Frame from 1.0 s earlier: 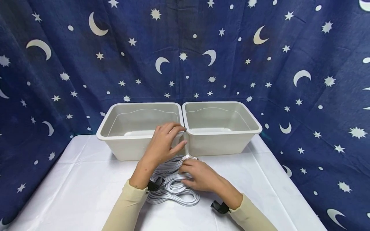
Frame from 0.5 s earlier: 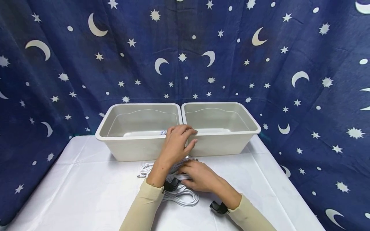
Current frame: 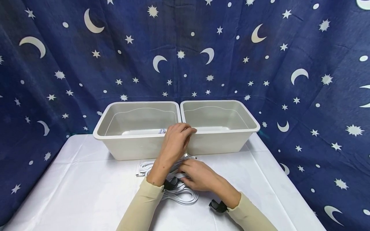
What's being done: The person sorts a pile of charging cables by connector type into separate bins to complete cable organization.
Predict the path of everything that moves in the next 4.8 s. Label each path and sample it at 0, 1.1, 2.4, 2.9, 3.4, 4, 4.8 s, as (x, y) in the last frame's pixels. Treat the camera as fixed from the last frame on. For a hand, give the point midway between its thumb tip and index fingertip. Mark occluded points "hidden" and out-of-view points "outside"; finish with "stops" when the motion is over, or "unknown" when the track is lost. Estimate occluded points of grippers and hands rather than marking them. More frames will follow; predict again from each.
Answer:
coiled white charging cable: hidden (183, 165) (182, 168) (194, 165) (206, 156) (213, 142) (223, 123)
right hand: (182, 178) (188, 171) (188, 175) (200, 166) (213, 156) (220, 142) (230, 123)

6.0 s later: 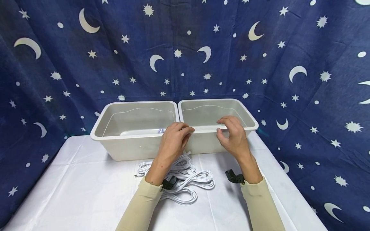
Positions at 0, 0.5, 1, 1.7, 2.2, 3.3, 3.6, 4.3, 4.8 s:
coiled white charging cable: (182, 172) (182, 172) (182, 172) (182, 172) (182, 172) (183, 173) (184, 174) (186, 175) (193, 172)
right hand: (220, 126) (216, 134) (211, 141) (200, 162) (195, 176) (192, 181) (192, 181) (195, 176) (201, 170)

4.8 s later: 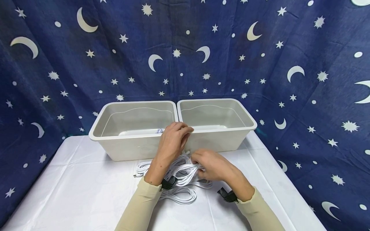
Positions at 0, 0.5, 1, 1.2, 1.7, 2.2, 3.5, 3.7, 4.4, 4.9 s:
coiled white charging cable: (192, 171) (198, 164) (202, 156) (205, 153) (210, 146) (212, 135) (215, 125) (207, 126) hidden hidden
right hand: (200, 169) (205, 162) (210, 153) (212, 150) (218, 143) (221, 132) (222, 123) (222, 123) (215, 130) (207, 137)

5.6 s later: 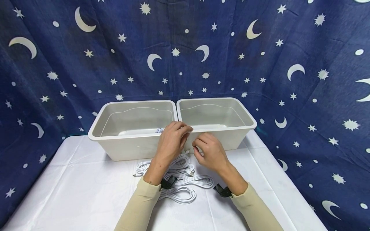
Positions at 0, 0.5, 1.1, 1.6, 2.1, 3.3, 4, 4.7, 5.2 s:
coiled white charging cable: hidden hidden hidden hidden hidden (175, 167) (184, 165) (191, 160) (198, 153)
right hand: (195, 147) (186, 158) (176, 166) (172, 169) (171, 167) (176, 168) (188, 164) (198, 159) (204, 153)

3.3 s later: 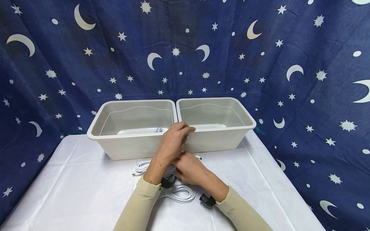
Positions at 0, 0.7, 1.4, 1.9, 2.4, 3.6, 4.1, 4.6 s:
coiled white charging cable: (175, 167) (184, 164) (191, 160) (198, 153) (204, 143) (220, 124) stops
right hand: (176, 167) (188, 163) (198, 158) (204, 153) (209, 144) (224, 124) stops

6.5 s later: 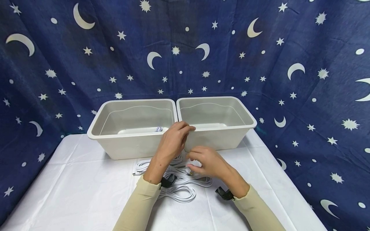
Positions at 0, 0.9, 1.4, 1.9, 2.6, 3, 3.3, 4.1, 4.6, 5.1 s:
coiled white charging cable: (172, 193) (172, 193) (172, 193) (172, 194) (176, 196) (180, 197) (184, 196) (194, 184) (202, 173) (208, 162)
right hand: (189, 164) (182, 192) (174, 196) (174, 195) (182, 197) (187, 197) (190, 196) (199, 183) (210, 172) (214, 160)

